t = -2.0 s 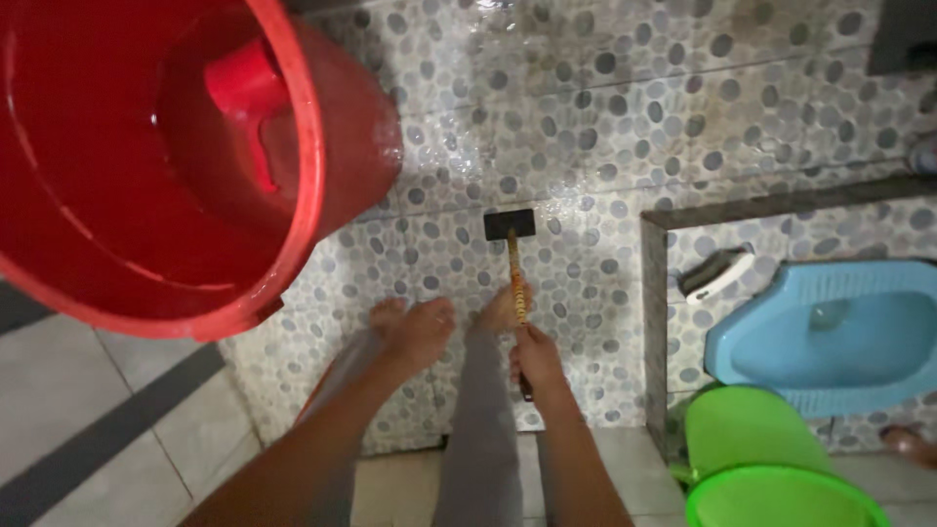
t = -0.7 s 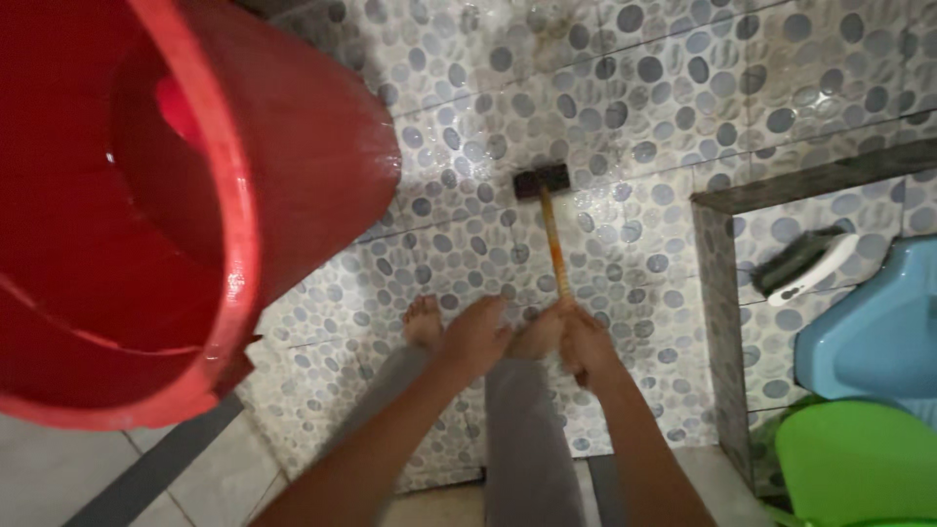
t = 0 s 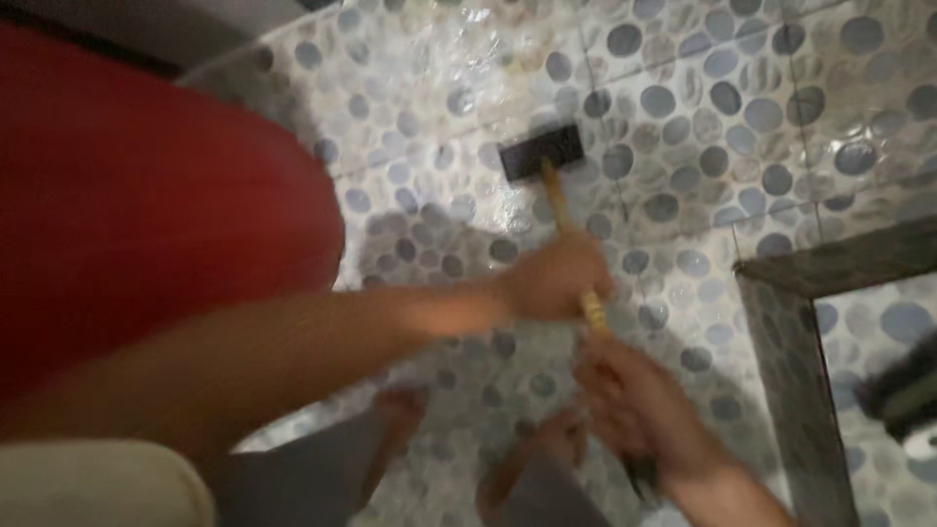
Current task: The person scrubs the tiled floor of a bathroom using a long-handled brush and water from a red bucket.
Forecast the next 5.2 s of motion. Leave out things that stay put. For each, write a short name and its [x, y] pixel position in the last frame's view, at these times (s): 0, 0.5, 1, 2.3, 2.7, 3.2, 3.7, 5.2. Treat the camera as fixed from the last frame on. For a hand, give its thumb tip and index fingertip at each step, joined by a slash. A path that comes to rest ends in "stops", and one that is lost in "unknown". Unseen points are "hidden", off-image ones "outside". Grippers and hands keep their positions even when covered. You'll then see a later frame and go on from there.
long-handled scrub brush with orange patterned handle: [581, 278] [673, 249] [574, 178] [567, 139] [460, 107] [583, 170] [541, 136] [540, 96]
left hand: [590, 313]/[590, 300] [684, 273]/[677, 263] [605, 199]/[597, 198] [577, 153]/[578, 141] [481, 136]/[473, 114] [575, 163]/[572, 162] [550, 141]/[549, 135] [506, 87]/[528, 50]
right hand: [593, 338]/[608, 371] [756, 311]/[729, 275] [618, 245]/[600, 221] [577, 210]/[579, 178] [480, 176]/[479, 140] [602, 227]/[584, 192] [534, 202]/[530, 186] [529, 160]/[530, 185]

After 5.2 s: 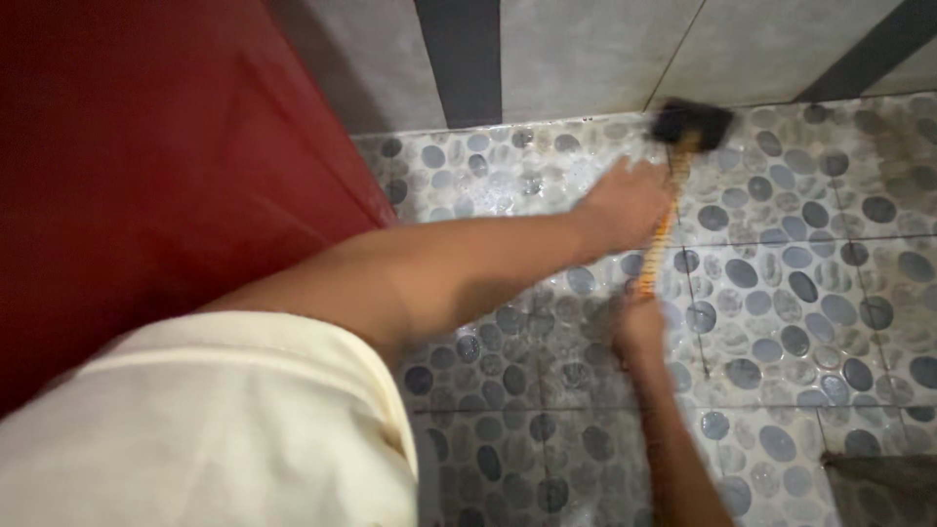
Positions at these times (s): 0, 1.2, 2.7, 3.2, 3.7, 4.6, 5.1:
long-handled scrub brush with orange patterned handle: [662, 231] [672, 244] [635, 261] [905, 493] outside [726, 354] [794, 452]
left hand: [641, 215]/[665, 192] [640, 232]/[672, 202] [694, 239]/[720, 219] [767, 351]/[830, 324] outside [743, 332]/[727, 328] [810, 432]/[793, 424]
right hand: [631, 286]/[622, 310] [676, 305]/[674, 324] [664, 354]/[666, 349] outside outside [805, 438]/[764, 400] outside/[855, 494]

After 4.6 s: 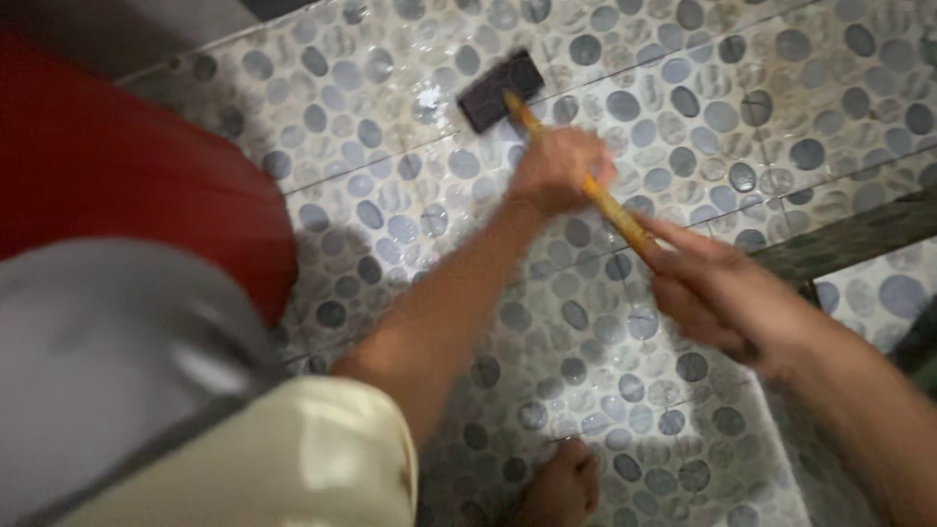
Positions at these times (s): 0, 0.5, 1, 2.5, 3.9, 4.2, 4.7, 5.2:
long-handled scrub brush with orange patterned handle: [603, 202] [674, 279] [645, 251] [721, 221] [623, 121] [455, 113] [624, 120] [658, 200]
left hand: [620, 173]/[607, 173] [689, 254]/[674, 251] [638, 228]/[630, 226] [692, 213]/[695, 200] [617, 118]/[613, 116] [486, 104]/[482, 109] [637, 122]/[627, 124] [677, 183]/[658, 196]
right hand: [672, 265]/[641, 238] [764, 323]/[728, 300] [742, 296]/[711, 282] [803, 296]/[781, 271] [659, 193]/[661, 160] [528, 167]/[523, 143] [639, 204]/[650, 179] [687, 288]/[689, 277]

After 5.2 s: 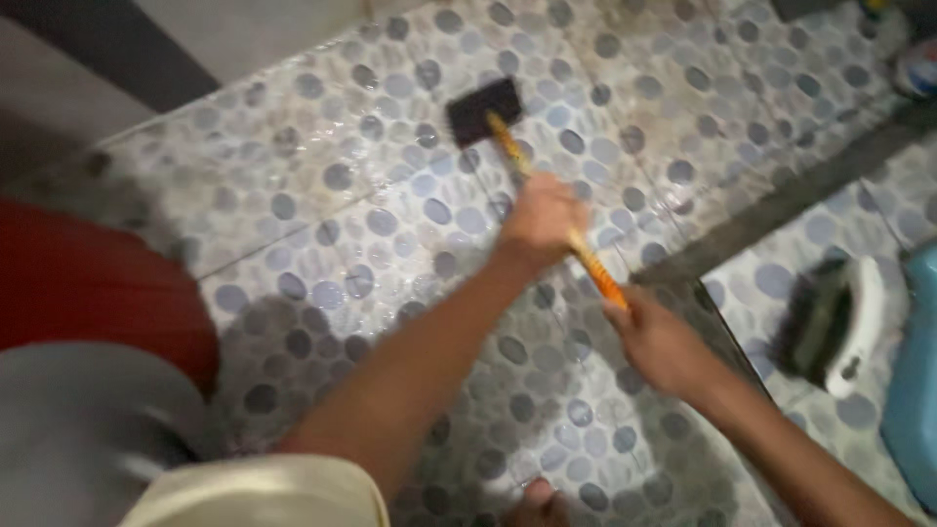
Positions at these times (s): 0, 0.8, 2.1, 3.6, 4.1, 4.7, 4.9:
long-handled scrub brush with orange patterned handle: [567, 231] [623, 242] [565, 251] [685, 384] [641, 347] [551, 296] [604, 331]
left hand: [580, 215]/[567, 228] [644, 238]/[632, 239] [592, 226]/[569, 241] [687, 353]/[670, 356] [644, 313]/[628, 325] [559, 271]/[549, 279] [611, 303]/[606, 313]
right hand: [605, 307]/[608, 296] [679, 323]/[656, 292] [602, 304]/[584, 263] [750, 436]/[717, 392] [713, 399]/[682, 363] [623, 338]/[594, 311] [684, 380]/[641, 344]

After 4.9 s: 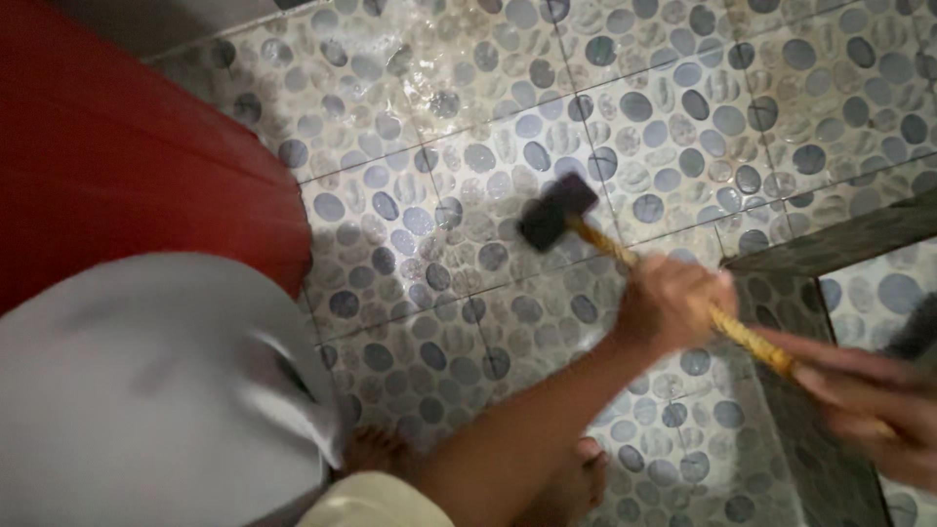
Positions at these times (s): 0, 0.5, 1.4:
long-handled scrub brush with orange patterned handle: [706, 310] [703, 301] [645, 235]
left hand: [717, 285]/[708, 294] [712, 285]/[698, 294] [656, 211]/[648, 215]
right hand: [792, 373]/[746, 330] [775, 363]/[741, 331] [715, 278]/[678, 252]

